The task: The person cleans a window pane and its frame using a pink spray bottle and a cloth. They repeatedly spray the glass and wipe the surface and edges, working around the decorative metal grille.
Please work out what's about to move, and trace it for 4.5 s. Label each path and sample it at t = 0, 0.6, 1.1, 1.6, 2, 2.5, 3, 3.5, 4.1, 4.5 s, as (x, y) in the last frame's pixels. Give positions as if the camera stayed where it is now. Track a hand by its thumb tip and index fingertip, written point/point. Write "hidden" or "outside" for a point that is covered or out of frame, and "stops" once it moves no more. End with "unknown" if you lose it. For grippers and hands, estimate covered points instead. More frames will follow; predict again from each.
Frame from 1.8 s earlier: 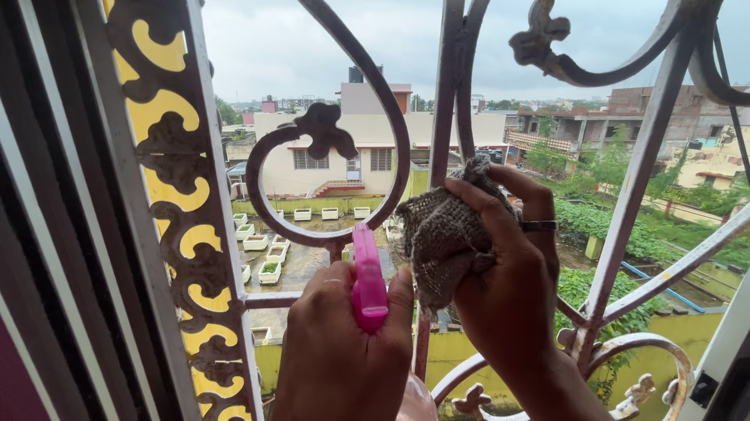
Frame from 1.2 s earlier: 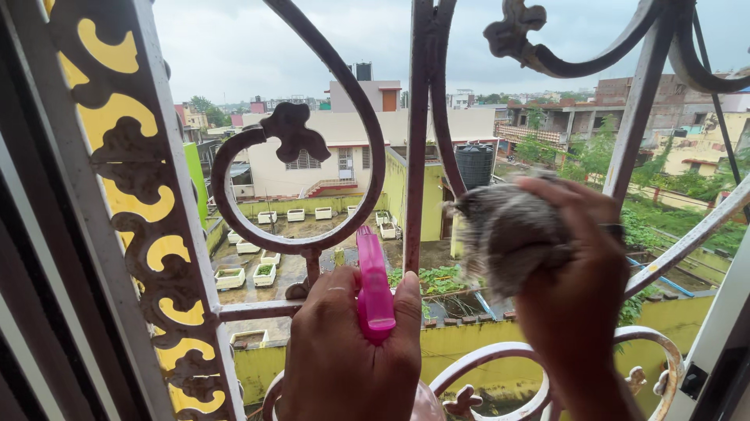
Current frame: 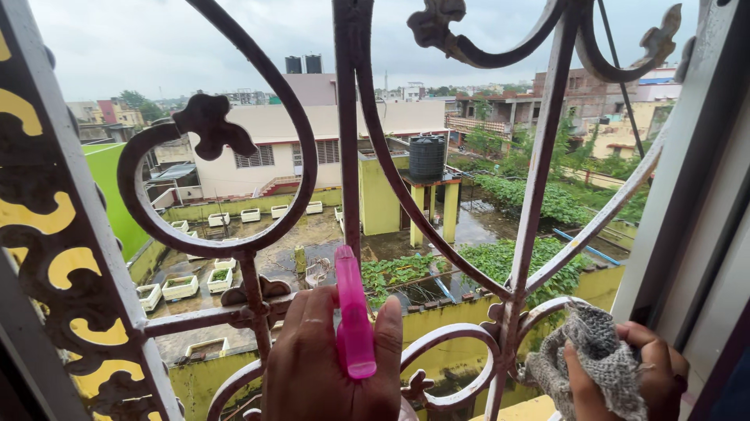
pink spray bottle: (356, 339) (349, 380) (322, 402) (279, 418) outside outside outside outside outside outside
gray knitted cloth: (589, 360) (577, 364) (494, 383) (412, 411) hidden hidden hidden hidden (503, 313) outside
sliding glass window pane: (691, 199) (666, 203) (617, 228) (561, 236) (499, 261) (444, 282) (392, 284) (390, 291) stops
left hand: (387, 305)/(355, 304) (383, 340)/(354, 344) (364, 361)/(328, 359) (331, 391)/(287, 385) outside/(239, 404) outside outside outside outside outside
right hand: (575, 346)/(619, 337) (566, 349)/(609, 343) (527, 367)/(528, 356) (454, 382)/(453, 372) outside/(310, 419) outside outside outside (453, 293)/(536, 249) outside/(381, 352)

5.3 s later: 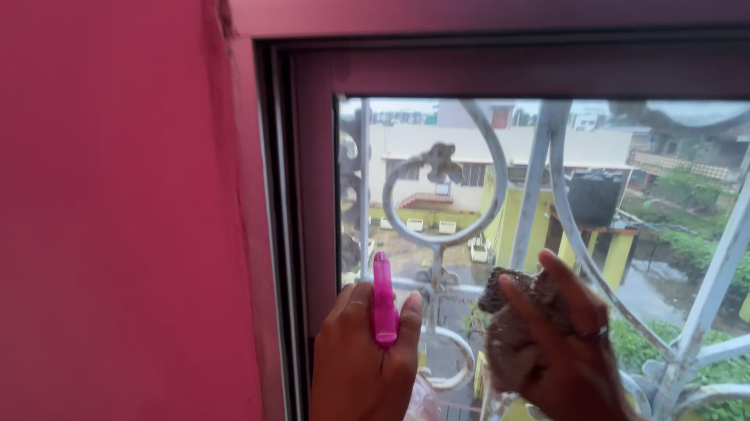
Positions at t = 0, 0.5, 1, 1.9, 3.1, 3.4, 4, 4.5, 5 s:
pink spray bottle: (386, 318) (409, 228) (364, 213) (354, 194) (355, 210) (354, 206) (345, 205) stops
gray knitted cloth: (521, 327) (523, 167) (451, 151) (372, 135) (350, 132) (375, 132) (370, 155) (430, 138) (415, 157)
left hand: (411, 293)/(390, 302) (430, 215)/(403, 235) (386, 198)/(366, 227) (379, 193)/(355, 203) (374, 218)/(354, 212) (376, 208)/(355, 218) (371, 199)/(350, 217) (363, 198)/(348, 227) (373, 191)/(353, 226)
right hand: (502, 328)/(513, 280) (550, 158)/(530, 139) (465, 160)/(437, 100) (365, 157)/(356, 121) (357, 161)/(347, 126) (382, 143)/(374, 94) (374, 167)/(352, 125) (441, 121)/(441, 91) (425, 169)/(414, 125)

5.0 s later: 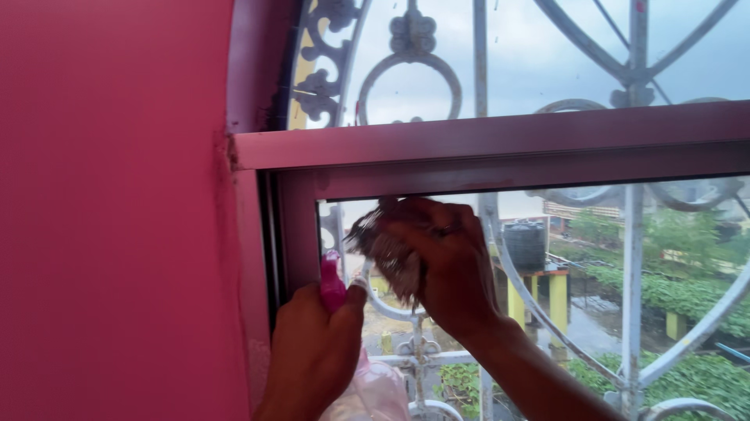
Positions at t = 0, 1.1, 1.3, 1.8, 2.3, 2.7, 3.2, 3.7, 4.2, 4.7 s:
pink spray bottle: (334, 295) (343, 296) (340, 299) (341, 299) (336, 298) (340, 298) (335, 293) (334, 296) (338, 302) (338, 314)
gray knitted cloth: (389, 248) (434, 220) (371, 258) (428, 220) (379, 257) (424, 232) (373, 263) (363, 281) (441, 258) (462, 255)
left hand: (359, 281)/(343, 314) (369, 289)/(353, 322) (364, 288)/(349, 315) (365, 291)/(351, 326) (362, 291)/(348, 321) (367, 288)/(351, 318) (363, 287)/(350, 311) (360, 289)/(358, 310) (365, 294)/(352, 325) (364, 305)/(353, 312)
right hand: (398, 256)/(385, 224) (428, 225)/(441, 195) (369, 282)/(368, 240) (425, 247)/(439, 197) (386, 268)/(380, 231) (417, 245)/(434, 209) (373, 281)/(371, 239) (375, 306)/(360, 259) (432, 275)/(446, 234) (456, 275)/(467, 238)

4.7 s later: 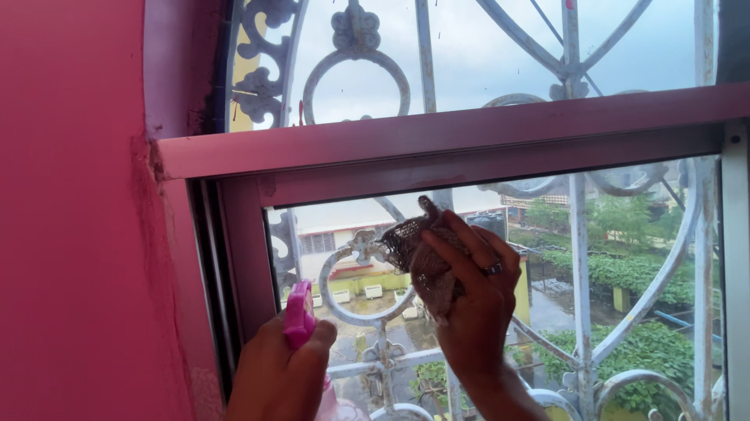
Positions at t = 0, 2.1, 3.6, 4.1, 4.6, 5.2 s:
pink spray bottle: (299, 327) (283, 363) (311, 389) (311, 388) (316, 395) (311, 399)
gray knitted cloth: (425, 257) (380, 327) (406, 304) (343, 369) (423, 319) (431, 314)
left hand: (326, 316)/(315, 324) (333, 359)/(319, 349) (328, 380)/(313, 374) (331, 379)/(312, 369) (337, 388)/(318, 380) (331, 390)/(315, 384)
right hand: (421, 278)/(430, 239) (408, 311)/(404, 287) (395, 315)/(403, 280) (356, 394)/(342, 357) (420, 340)/(425, 289) (451, 334)/(445, 295)

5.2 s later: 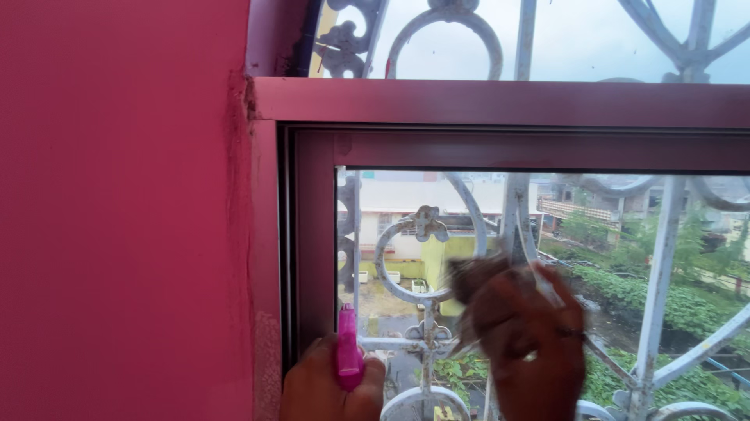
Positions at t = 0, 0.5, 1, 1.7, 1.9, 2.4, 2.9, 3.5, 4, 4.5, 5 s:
pink spray bottle: (349, 361) (344, 365) (341, 365) (348, 367) (348, 367) (352, 360) (350, 363) (359, 365) (356, 372) (357, 374) (354, 380)
gray knitted cloth: (483, 298) (388, 341) (432, 338) (388, 343) (388, 341) (499, 301) (392, 361) (455, 330) (472, 326) (386, 359) (475, 351)
left hand: (370, 357)/(353, 349) (368, 360)/(351, 339) (363, 361)/(347, 351) (370, 364)/(353, 348) (368, 360)/(355, 352) (367, 357)/(356, 366) (365, 358)/(355, 364) (372, 364)/(359, 356) (370, 372)/(355, 362) (367, 380)/(348, 346) (367, 385)/(347, 355)
right hand: (500, 322)/(503, 282) (385, 376)/(395, 336) (451, 348)/(454, 311) (379, 382)/(373, 351) (378, 378)/(370, 349) (504, 321)/(505, 289) (384, 411)/(378, 380) (455, 356)/(454, 311) (467, 339)/(472, 306) (378, 403)/(375, 379) (473, 376)/(470, 343)

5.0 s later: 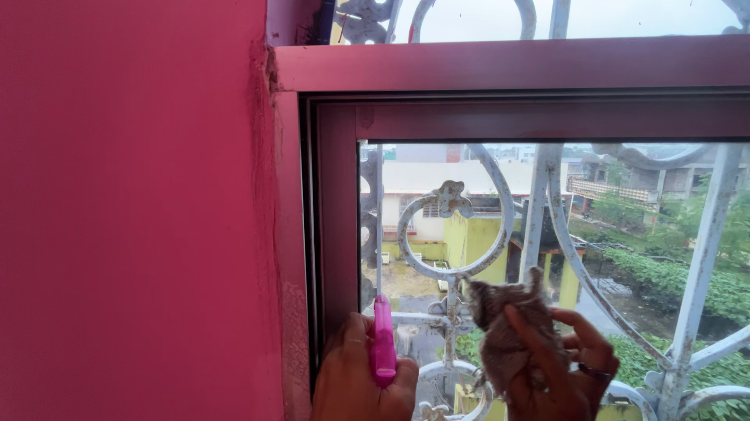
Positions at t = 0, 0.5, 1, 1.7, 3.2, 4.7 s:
pink spray bottle: (384, 354) (383, 376) (377, 388) (376, 397) outside outside
gray knitted cloth: (510, 330) (411, 351) (518, 327) (523, 345) (522, 370) (510, 385)
left hand: (397, 359)/(377, 330) (401, 382)/(362, 344) (388, 386)/(364, 359) (392, 398)/(365, 372) outside/(375, 396) outside/(362, 405)
right hand: (507, 356)/(505, 321) (415, 384)/(424, 341) (506, 349)/(522, 318) (519, 364)/(546, 333) (522, 391)/(539, 353) (505, 403)/(533, 373)

